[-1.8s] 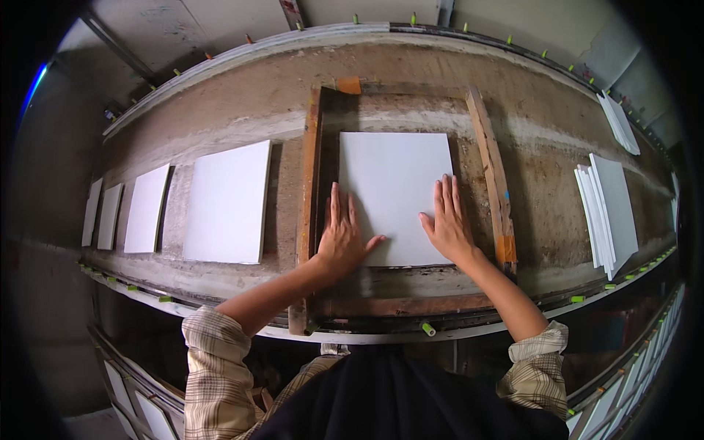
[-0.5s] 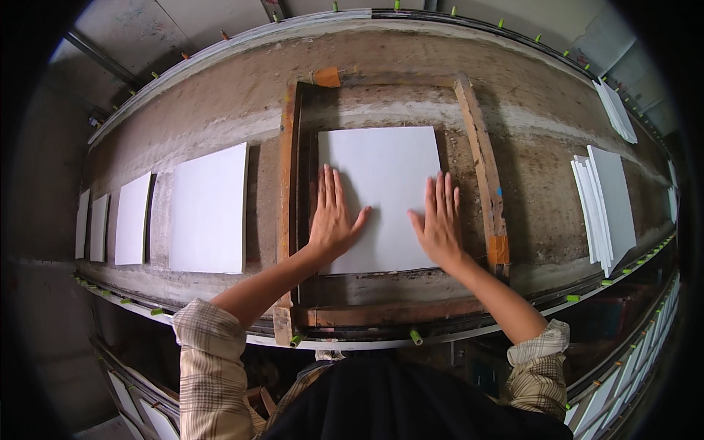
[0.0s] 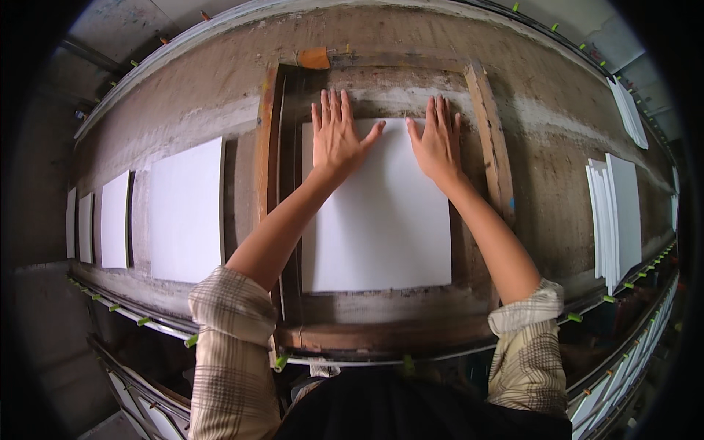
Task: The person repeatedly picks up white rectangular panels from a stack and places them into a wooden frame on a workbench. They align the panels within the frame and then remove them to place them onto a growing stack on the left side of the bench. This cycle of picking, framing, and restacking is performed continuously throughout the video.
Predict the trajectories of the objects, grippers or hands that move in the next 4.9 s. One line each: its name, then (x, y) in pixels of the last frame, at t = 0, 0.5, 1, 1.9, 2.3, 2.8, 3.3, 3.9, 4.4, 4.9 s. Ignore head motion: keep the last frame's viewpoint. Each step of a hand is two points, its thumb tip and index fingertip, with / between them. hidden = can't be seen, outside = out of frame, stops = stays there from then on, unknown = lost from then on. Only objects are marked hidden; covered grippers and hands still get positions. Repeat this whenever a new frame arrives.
wooden frame: (383, 192) (383, 192) (383, 192) (395, 194) (483, 169) (523, 183) (523, 186) (532, 179) stops
stack of white panels: (616, 220) (616, 220) (616, 220) (616, 220) (616, 220) (616, 220) (616, 220) (616, 220) (605, 210) (606, 204)
left hand: (383, 129)/(340, 93) (373, 251)/(346, 193) (386, 214)/(361, 159) (272, 213)/(264, 168) (390, 185)/(402, 141) (450, 205)/(462, 177) (450, 209)/(462, 183) (602, 250)/(600, 223) (612, 249)/(595, 226) (609, 248)/(598, 227)
right hand: (408, 122)/(435, 99) (407, 223)/(433, 184) (405, 178)/(421, 139) (495, 221)/(523, 184) (552, 212)/(573, 183) (574, 214)/(586, 193) (581, 218)/(590, 197) (643, 241)/(643, 231) (624, 226)/(613, 216) (626, 213)/(611, 209)

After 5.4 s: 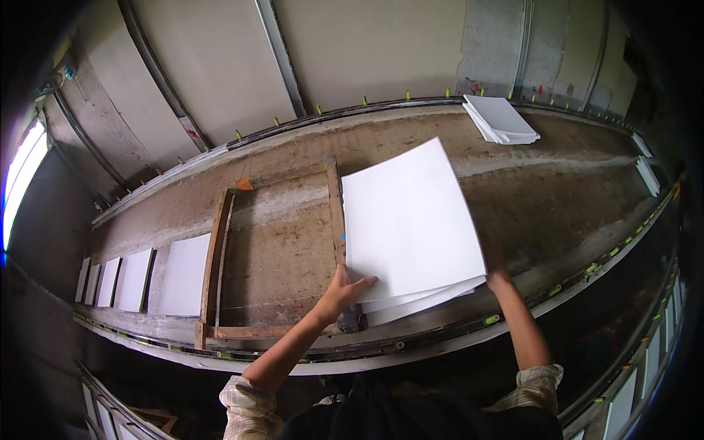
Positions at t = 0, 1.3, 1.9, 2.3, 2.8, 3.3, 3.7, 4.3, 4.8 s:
wooden frame: (279, 251) (279, 251) (279, 251) (303, 247) (290, 249) (312, 252) (308, 258) (298, 262) (298, 264)
stack of white panels: (411, 228) (161, 239) (173, 254) (168, 258) stops
left hand: (374, 276)/(360, 260) (136, 283)/(137, 270) (158, 283)/(151, 269) (198, 291)/(183, 264) (231, 289)/(212, 263) (249, 289)/(232, 260) (243, 296)/(228, 267) (237, 294)/(223, 266) (235, 290)/(221, 262)
right hand: (479, 234)/(470, 232) (198, 226)/(201, 223) (206, 254)/(209, 246) (333, 229)/(342, 208) (354, 257)/(360, 224) (387, 259)/(390, 227) (385, 265)/(388, 234) (380, 272)/(382, 236) (379, 280)/(379, 240)

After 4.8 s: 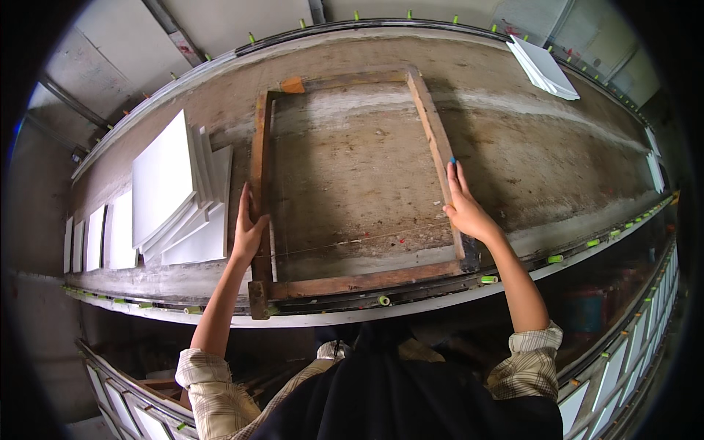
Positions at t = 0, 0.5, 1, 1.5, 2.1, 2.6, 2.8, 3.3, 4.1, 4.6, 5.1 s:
white rectangular panel: hidden (145, 186) (142, 189) (142, 165) (361, 161) (351, 175) (346, 179) (347, 178) (341, 177) stops
left hand: (266, 218)/(246, 183) (201, 219)/(187, 194) (154, 235)/(142, 216) (153, 217)/(136, 198) (275, 207)/(272, 185) (286, 201)/(285, 198) (287, 203)/(286, 200) (288, 206)/(286, 203) (339, 218)/(305, 177) (341, 144)/(319, 115) (350, 200)/(320, 162)
right hand: (446, 206)/(452, 162) (349, 161)/(344, 130) (192, 195)/(196, 163) (194, 150)/(203, 119) (414, 149)/(420, 133) (400, 161)/(409, 144) (395, 162)/(404, 147) (396, 166)/(406, 149) (362, 205)/(361, 171) (339, 136)/(334, 115) (365, 168)/(380, 139)

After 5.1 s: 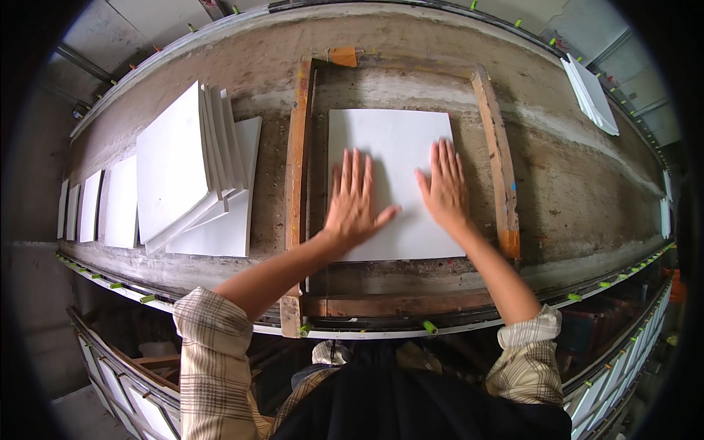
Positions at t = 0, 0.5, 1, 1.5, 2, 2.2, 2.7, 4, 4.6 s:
wooden frame: (398, 181) (398, 181) (410, 174) (513, 168) (533, 178) (535, 191) (543, 195) (554, 193) (554, 193)
white rectangular panel: hidden hidden hidden hidden hidden hidden (267, 192) (146, 184) (487, 103)
left hand: (397, 207)/(368, 157) (380, 214)/(366, 169) (298, 171)/(317, 140) (451, 160)/(467, 146) (477, 186)/(465, 152) (480, 207)/(477, 176) (495, 212)/(491, 186) (154, 226)/(132, 214) (419, 206)/(402, 154)
right hand: (416, 172)/(437, 143) (441, 191)/(455, 162) (502, 178)/(521, 149) (565, 182)/(577, 162) (570, 205)/(585, 180) (573, 215)/(588, 190) (582, 220)/(594, 196) (214, 182)/(220, 142) (538, 112)/(544, 81)

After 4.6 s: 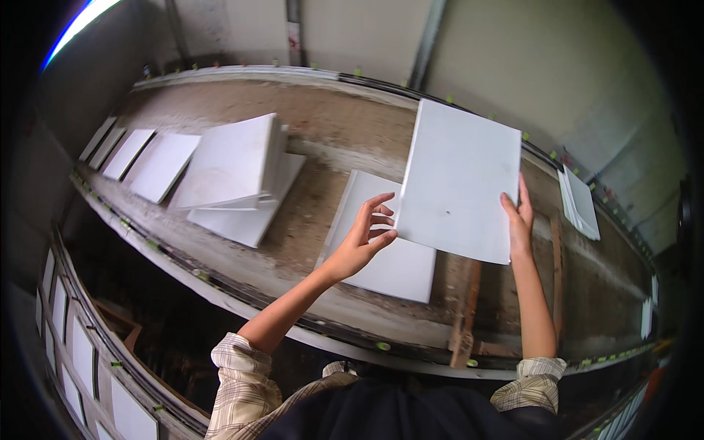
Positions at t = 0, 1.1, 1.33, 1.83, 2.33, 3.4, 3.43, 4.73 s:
wooden frame: (515, 280) (515, 280) (515, 280) (515, 280) (515, 280) (515, 280) (515, 280) (549, 286)
white rectangular panel: (460, 181) (508, 276) (502, 273) (502, 275) stops
left hand: (394, 236)/(392, 201) (471, 276)/(469, 273) (467, 279)/(469, 274) (464, 278)/(467, 275) (476, 301)/(473, 275) (498, 277)/(483, 239) (497, 285)/(486, 246) (513, 272)/(528, 250)
right hand: (501, 195)/(514, 174) (520, 280)/(531, 264) (512, 278)/(527, 266) (512, 280)/(528, 269) (510, 287)/(527, 271) (509, 269)/(524, 252) (508, 276)/(524, 258) (578, 302)/(589, 286)

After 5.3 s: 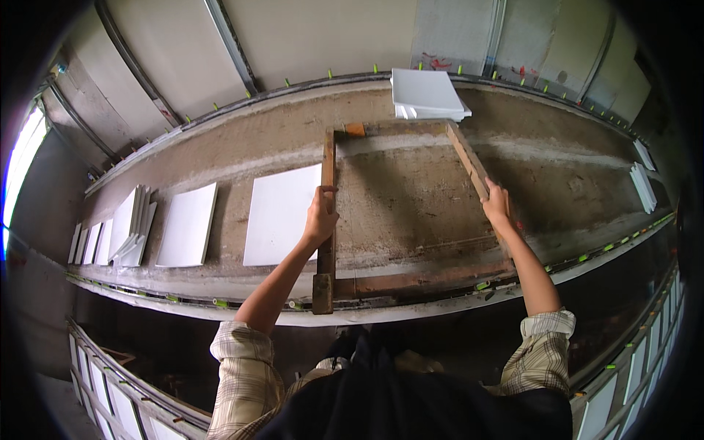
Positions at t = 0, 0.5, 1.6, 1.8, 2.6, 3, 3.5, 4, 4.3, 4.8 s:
wooden frame: (407, 205) (409, 198) (448, 201) (447, 199) (288, 179) stops
white rectangular panel: hidden hidden hidden hidden (124, 222) (124, 222) (124, 225) (129, 190) (175, 156) (423, 169)
left hand: (332, 211)/(333, 188) (338, 214)/(338, 195) (370, 219)/(373, 207) (374, 220)/(380, 209) (177, 241)/(174, 228) (123, 255)/(118, 254) (125, 245)/(111, 250) (128, 232)/(122, 229) (155, 196)/(157, 177) (355, 204)/(356, 176)
right hand: (485, 198)/(489, 175) (482, 199)/(486, 177) (511, 208)/(511, 185) (514, 210)/(513, 187) (246, 213)/(240, 205) (143, 226)/(143, 220) (140, 228)/(147, 209) (140, 182)/(148, 168) (198, 164)/(220, 136) (471, 162)/(483, 144)

